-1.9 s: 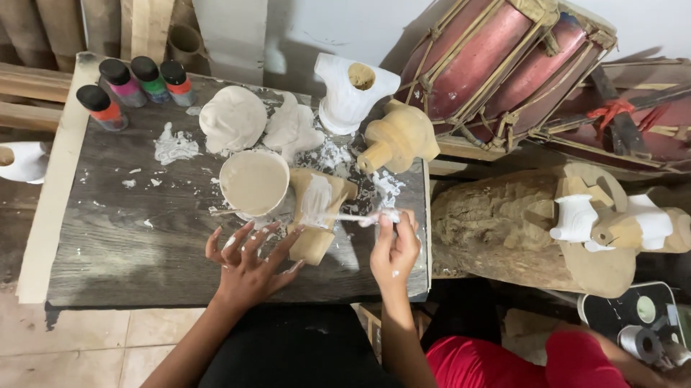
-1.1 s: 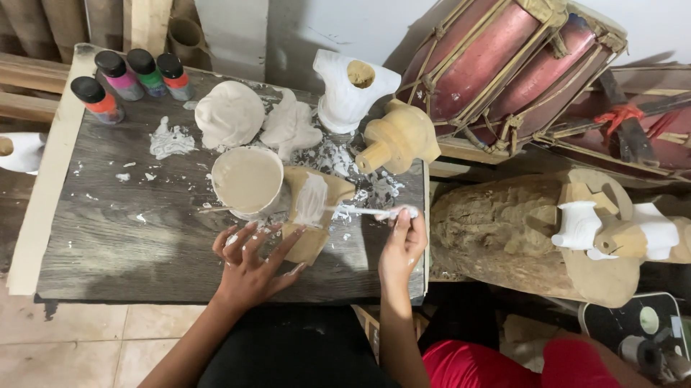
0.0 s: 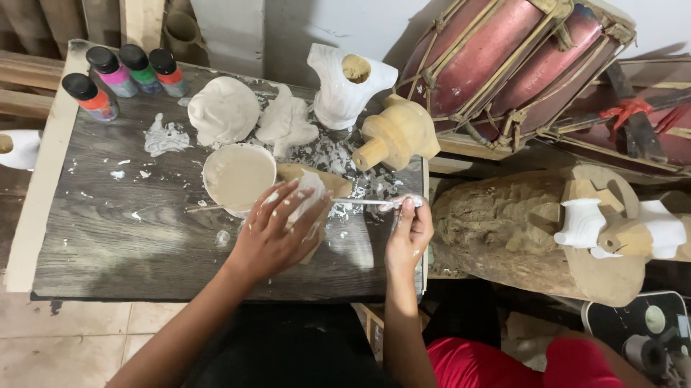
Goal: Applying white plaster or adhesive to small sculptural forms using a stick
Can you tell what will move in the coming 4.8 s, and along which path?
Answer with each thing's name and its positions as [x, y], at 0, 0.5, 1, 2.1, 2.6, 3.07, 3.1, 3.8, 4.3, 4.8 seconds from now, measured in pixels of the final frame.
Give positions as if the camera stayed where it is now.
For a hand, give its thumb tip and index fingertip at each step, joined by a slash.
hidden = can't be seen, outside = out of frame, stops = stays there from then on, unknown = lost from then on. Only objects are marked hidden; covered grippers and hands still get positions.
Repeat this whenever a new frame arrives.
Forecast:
thin plaster-coated applicator stick: [373, 202] [369, 183] [373, 187] [357, 169] [342, 165] [332, 166] [331, 165] [318, 195] [311, 214] [321, 222]
left hand: [321, 219]/[332, 198] [323, 210]/[332, 182] [300, 241]/[306, 162] [293, 237]/[285, 178] [275, 178]/[287, 169] [277, 199]/[285, 163] [279, 204]/[285, 163] [278, 250]/[284, 171] [278, 252]/[285, 176] [279, 249]/[288, 181]
right hand: [412, 198]/[396, 202] [408, 178]/[391, 181] [409, 182]/[391, 186] [397, 167]/[382, 172] [377, 153]/[365, 163] [359, 154]/[349, 162] [359, 153]/[351, 162] [343, 186]/[339, 199] [328, 207]/[324, 215] [342, 218]/[336, 224]

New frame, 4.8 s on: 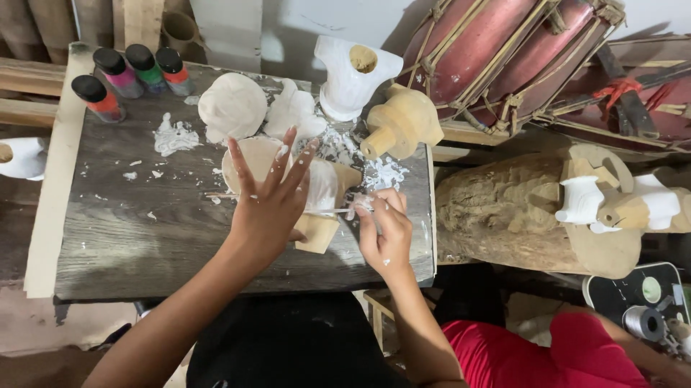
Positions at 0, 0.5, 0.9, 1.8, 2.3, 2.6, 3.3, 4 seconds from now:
thin plaster-coated applicator stick: [340, 210] [357, 214] [365, 214] [368, 211] [369, 212] [371, 209] [377, 199] [379, 201]
left hand: [296, 241]/[303, 173] [297, 239]/[302, 169] [295, 236]/[303, 166] [295, 237]/[304, 164] [296, 237]/[305, 163] [296, 237]/[305, 164] [296, 238]/[304, 163] [308, 240]/[320, 154]
right hand: [361, 205]/[355, 211] [386, 204]/[375, 214] [402, 205]/[388, 214] [400, 202]/[387, 211] [405, 204]/[389, 212] [404, 202]/[389, 209] [415, 192]/[400, 199] [412, 193]/[398, 198]

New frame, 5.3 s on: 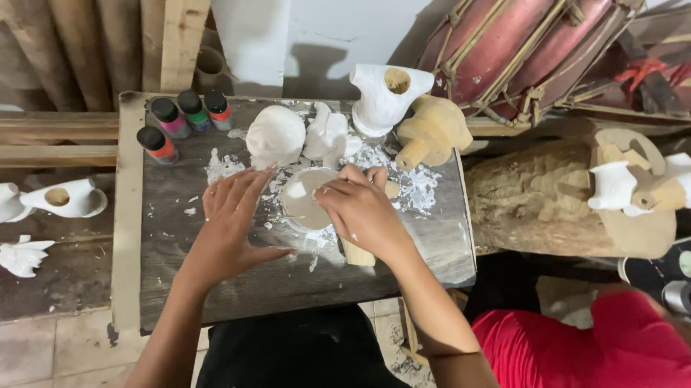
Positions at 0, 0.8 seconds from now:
right hand: [322, 200]/[322, 207] [414, 182]/[398, 186]

